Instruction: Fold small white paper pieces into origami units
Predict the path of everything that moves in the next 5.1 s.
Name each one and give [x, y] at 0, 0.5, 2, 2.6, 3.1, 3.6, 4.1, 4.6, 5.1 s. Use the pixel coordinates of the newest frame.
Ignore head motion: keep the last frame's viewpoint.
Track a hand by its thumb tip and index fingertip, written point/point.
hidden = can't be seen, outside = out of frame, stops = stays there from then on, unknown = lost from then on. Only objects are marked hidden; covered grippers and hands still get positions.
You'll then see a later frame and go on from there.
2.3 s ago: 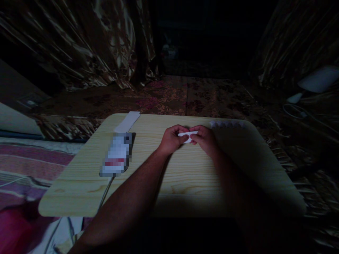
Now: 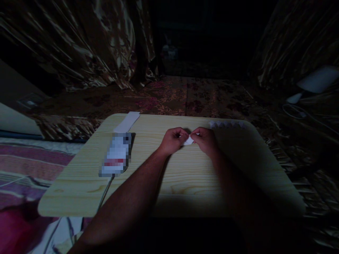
folded white origami paper: [189, 140] [189, 141] [187, 129] [187, 132] [186, 139] [187, 139] [187, 138] [183, 140] [185, 135]
left hand: [189, 136]/[188, 137] [190, 138]/[189, 139] [185, 128]/[182, 127] [182, 128]/[182, 126] [184, 131]/[186, 129] [192, 138]/[187, 132] [185, 130]/[185, 128] [185, 129]/[184, 129] [192, 140]/[190, 126]
right hand: [191, 135]/[191, 136] [191, 136]/[191, 137] [194, 129]/[196, 130] [185, 141]/[189, 125] [189, 135]/[189, 128] [191, 135]/[190, 130] [191, 135]/[190, 130] [187, 138]/[187, 132] [189, 133]/[190, 132]

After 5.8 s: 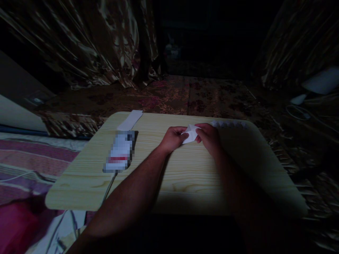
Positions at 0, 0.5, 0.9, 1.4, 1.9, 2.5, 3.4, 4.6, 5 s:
right hand: [196, 129]/[195, 126] [197, 133]/[193, 130] [198, 134]/[197, 134] [194, 137]/[196, 132] [194, 135]/[194, 134] stops

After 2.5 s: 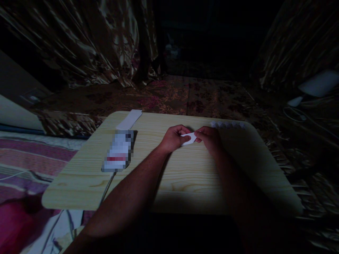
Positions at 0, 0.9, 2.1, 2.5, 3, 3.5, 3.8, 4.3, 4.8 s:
folded white origami paper: [190, 138] [190, 131] [191, 135] [190, 134] [193, 133] stops
left hand: [193, 138]/[189, 134] [188, 131]/[188, 130] [189, 131]/[188, 132] [189, 131]/[188, 132] [190, 131]/[190, 130] [193, 133]/[190, 131] [191, 131]/[188, 131] stops

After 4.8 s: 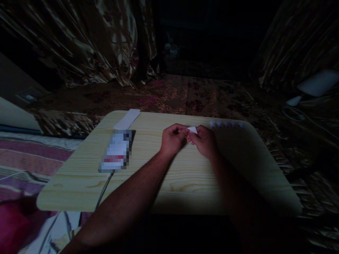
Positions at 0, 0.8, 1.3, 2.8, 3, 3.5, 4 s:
folded white origami paper: [192, 131] [189, 132] [189, 132] [188, 138] stops
right hand: [189, 134]/[191, 135] [192, 133]/[191, 132] [191, 134]/[190, 134] [191, 132]/[194, 129] [191, 131]/[192, 130] [192, 131]/[192, 132] [191, 132]/[191, 132]

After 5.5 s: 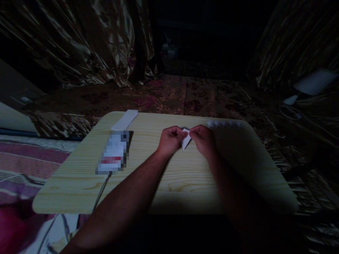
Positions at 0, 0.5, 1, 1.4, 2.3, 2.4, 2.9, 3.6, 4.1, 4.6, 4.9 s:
folded white origami paper: [186, 138] [186, 138] [187, 140] [185, 139] [187, 130] [187, 131] [187, 131] [187, 134] [188, 129] stops
left hand: [189, 134]/[185, 136] [189, 135]/[186, 138] [189, 135]/[185, 137] [187, 132]/[184, 134] [186, 136]/[185, 125] [185, 133]/[185, 126] [185, 133]/[184, 130] [185, 131]/[184, 129] [184, 131]/[183, 131] stops
right hand: [190, 132]/[190, 133] [191, 132]/[191, 133] [191, 133]/[191, 135] [190, 131]/[190, 134] [196, 126]/[195, 127] [195, 127]/[195, 127] [192, 131]/[193, 128] [191, 133]/[190, 131] [192, 129]/[197, 124] [189, 131]/[190, 134] [188, 133]/[189, 135]

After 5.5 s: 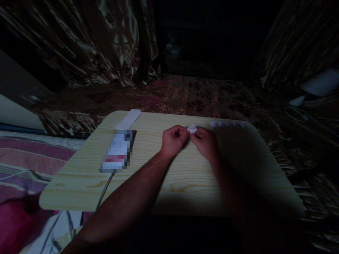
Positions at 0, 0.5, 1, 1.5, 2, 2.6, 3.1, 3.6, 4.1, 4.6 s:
right hand: [191, 135]/[194, 138] [191, 134]/[191, 137] [190, 135]/[191, 134] [190, 133]/[194, 132] [192, 134]/[191, 133] [193, 133]/[191, 134] [193, 136]/[191, 136] [193, 133]/[191, 134] [192, 132]/[193, 134] [192, 132]/[192, 131]

